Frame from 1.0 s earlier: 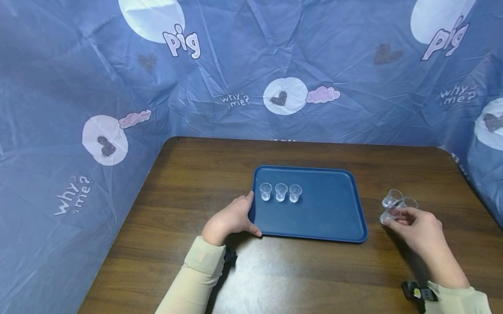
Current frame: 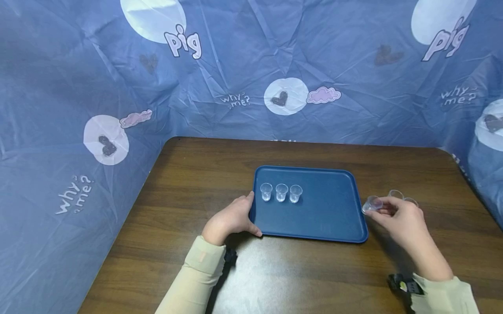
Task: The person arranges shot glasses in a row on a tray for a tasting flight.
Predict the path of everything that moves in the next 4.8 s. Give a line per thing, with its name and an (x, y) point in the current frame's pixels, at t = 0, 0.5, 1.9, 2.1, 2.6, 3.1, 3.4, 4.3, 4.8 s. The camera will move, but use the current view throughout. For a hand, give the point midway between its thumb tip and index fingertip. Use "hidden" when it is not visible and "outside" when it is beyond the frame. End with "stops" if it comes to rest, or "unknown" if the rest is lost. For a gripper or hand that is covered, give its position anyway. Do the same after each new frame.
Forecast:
clear shot glass: (372, 205) (356, 197) (318, 195) (313, 196) (311, 196) stops
right hand: (362, 205) (347, 197) (311, 195) (307, 196) (304, 197) (304, 196) (303, 196) (316, 194) (327, 191)

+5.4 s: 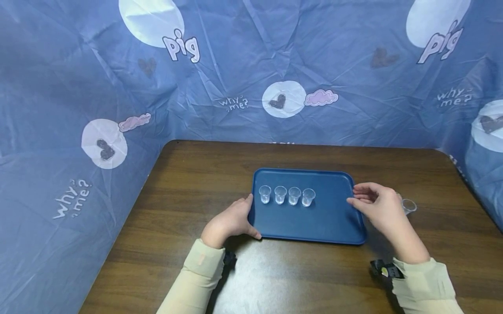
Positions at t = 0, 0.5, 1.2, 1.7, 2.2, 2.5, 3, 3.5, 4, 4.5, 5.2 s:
right hand: (343, 191) (365, 192) (389, 198) (399, 200) (404, 201) (405, 203) (400, 206) (395, 208) stops

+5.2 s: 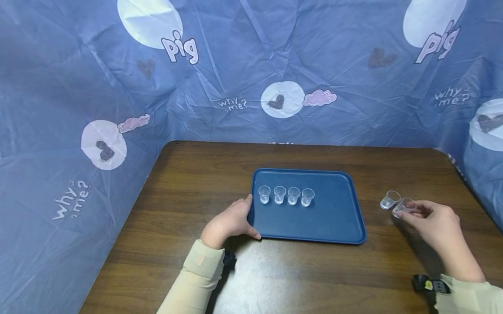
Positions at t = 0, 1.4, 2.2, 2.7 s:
clear shot glass: (404, 208) (361, 199) (336, 200) (324, 199)
right hand: (392, 207) (352, 199) (328, 199) (316, 199)

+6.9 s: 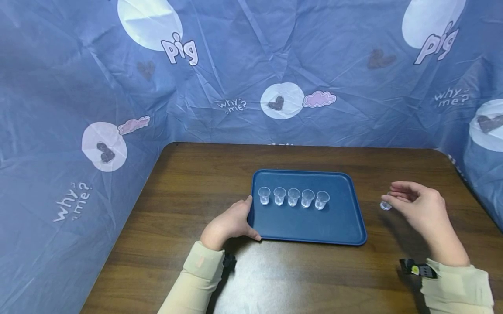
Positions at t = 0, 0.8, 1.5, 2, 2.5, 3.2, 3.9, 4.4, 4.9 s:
clear shot glass: (389, 201) (389, 201) (389, 201) (391, 201) (388, 202) (382, 200) (358, 199) (343, 202) (339, 202)
right hand: (378, 189) (390, 190) (386, 196) (380, 200) (378, 201) (372, 200) (348, 199) (335, 201) (330, 203)

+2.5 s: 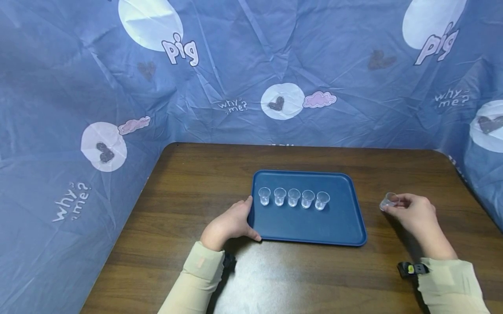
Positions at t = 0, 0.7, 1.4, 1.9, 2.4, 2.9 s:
clear shot glass: (389, 202) (383, 201) (359, 199) (344, 202) (339, 203) (339, 203)
right hand: (379, 202) (372, 201) (349, 200) (335, 202) (331, 204) (330, 203)

